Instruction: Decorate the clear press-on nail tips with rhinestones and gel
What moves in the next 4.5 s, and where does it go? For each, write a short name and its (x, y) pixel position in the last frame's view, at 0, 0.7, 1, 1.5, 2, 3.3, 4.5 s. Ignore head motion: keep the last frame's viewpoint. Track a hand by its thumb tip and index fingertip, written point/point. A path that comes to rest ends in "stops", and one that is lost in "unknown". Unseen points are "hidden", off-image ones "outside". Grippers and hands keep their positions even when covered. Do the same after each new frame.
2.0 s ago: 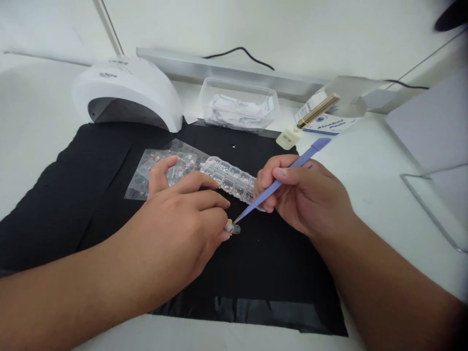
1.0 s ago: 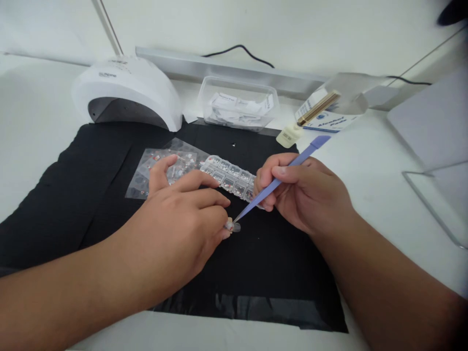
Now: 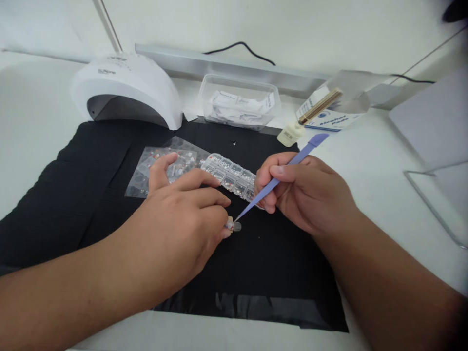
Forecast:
purple tweezers: (279, 178) (277, 178) (278, 177) (283, 175) (299, 178) (291, 177) (278, 196)
right hand: (266, 170)/(265, 185) (265, 171)/(265, 184) (265, 171)/(263, 183) (269, 168)/(271, 183) (267, 175)/(278, 193) (265, 168)/(267, 183) (249, 219)/(270, 214)

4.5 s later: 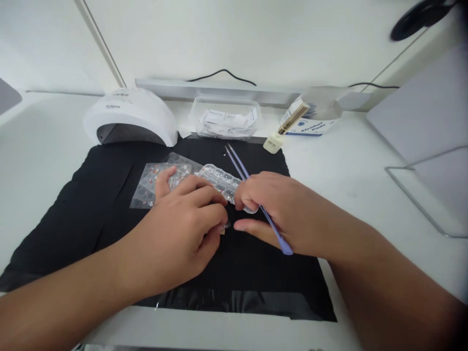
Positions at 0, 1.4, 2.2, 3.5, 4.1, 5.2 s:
purple tweezers: (257, 199) (241, 205) (241, 204) (316, 178) (332, 191) (298, 207)
clear press-on nail tip: hidden hidden hidden (198, 194) (190, 182) (193, 188)
left hand: (215, 222)/(221, 233) (215, 219)/(220, 223) (212, 221)/(216, 227) (182, 202)/(194, 194) (175, 196)/(185, 186) (184, 197)/(194, 188)
right hand: (235, 221)/(251, 215) (220, 227)/(243, 221) (221, 225)/(244, 223) (354, 181)/(273, 166) (374, 183)/(285, 171) (290, 198)/(262, 192)

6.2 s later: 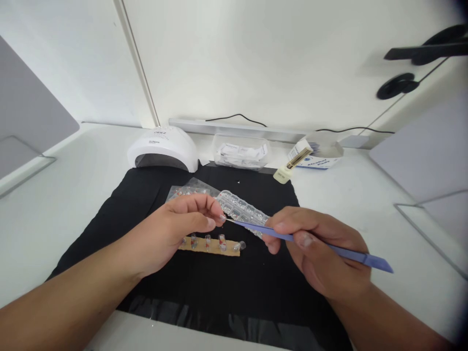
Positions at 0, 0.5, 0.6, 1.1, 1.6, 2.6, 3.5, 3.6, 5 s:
purple tweezers: (307, 243) (307, 241) (309, 240) (309, 237) (309, 241) (309, 240) (315, 233) (319, 228) (352, 203)
clear press-on nail tip: (222, 216) (224, 213) (226, 213) (224, 213) (225, 216) (226, 216) (232, 211) (238, 210) (263, 187)
cardboard strip holding nail tips: (210, 246) (210, 246) (210, 246) (210, 246) (210, 246) (210, 246) (222, 249) (227, 249) (239, 249)
left hand: (218, 219)/(223, 220) (222, 220)/(225, 213) (222, 223)/(228, 213) (221, 220)/(223, 209) (223, 222)/(225, 214) (224, 222)/(226, 214) (215, 225)/(224, 214) (218, 234)/(227, 228) (236, 244)/(234, 249)
right hand: (296, 233)/(278, 232) (294, 229)/(278, 228) (295, 228)/(279, 227) (298, 227)/(281, 225) (297, 229)/(277, 227) (297, 227)/(279, 226) (302, 218)/(290, 219) (306, 211)/(295, 212) (337, 183)/(334, 186)

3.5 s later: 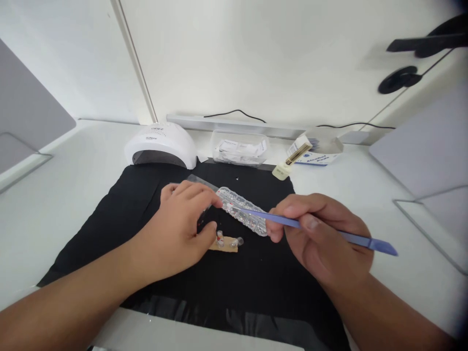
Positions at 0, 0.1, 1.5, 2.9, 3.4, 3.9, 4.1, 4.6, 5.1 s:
purple tweezers: (312, 227) (316, 223) (349, 197) (336, 193) (333, 194) (333, 195) (327, 198) (388, 197) (407, 208)
clear press-on nail tip: (229, 207) (235, 206) (260, 182) (259, 179) (255, 182) (254, 184) (249, 188) (277, 168) (291, 183)
cardboard strip holding nail tips: (219, 245) (224, 244) (236, 244) (219, 243) (226, 244) (236, 242) (237, 241) (239, 238) (238, 233)
left hand: (212, 221)/(221, 210) (216, 230)/(224, 224) (233, 240)/(231, 245) (221, 241)/(217, 229) (230, 246)/(222, 240) (236, 235)/(228, 240) (233, 235)/(230, 240) (237, 238)/(230, 236) (233, 234)/(231, 233)
right hand: (298, 213)/(286, 214) (302, 206)/(291, 207) (334, 177)/(331, 180) (322, 176)/(322, 179) (318, 181)/(317, 180) (316, 180)/(315, 179) (309, 184)/(307, 183) (373, 178)/(381, 178) (400, 188)/(395, 186)

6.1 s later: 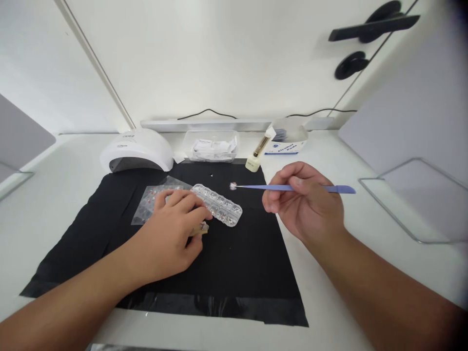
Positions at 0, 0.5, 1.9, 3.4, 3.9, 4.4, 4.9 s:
purple tweezers: (295, 188) (286, 190) (252, 219) (252, 219) (255, 215) (269, 196) (271, 193)
clear press-on nail tip: (233, 186) (228, 191) (200, 226) hidden hidden hidden hidden
left hand: (197, 230)/(209, 224) (208, 226)/(197, 225) (200, 228)/(198, 225) (193, 228)/(205, 232) (196, 228)/(204, 234) (195, 226)/(209, 232) (198, 225)/(209, 232)
right hand: (285, 177)/(284, 177) (277, 181)/(277, 182) (243, 213)/(236, 216) (241, 214)/(235, 217) (247, 208)/(242, 211) (265, 184)/(260, 189) (269, 183)/(263, 187)

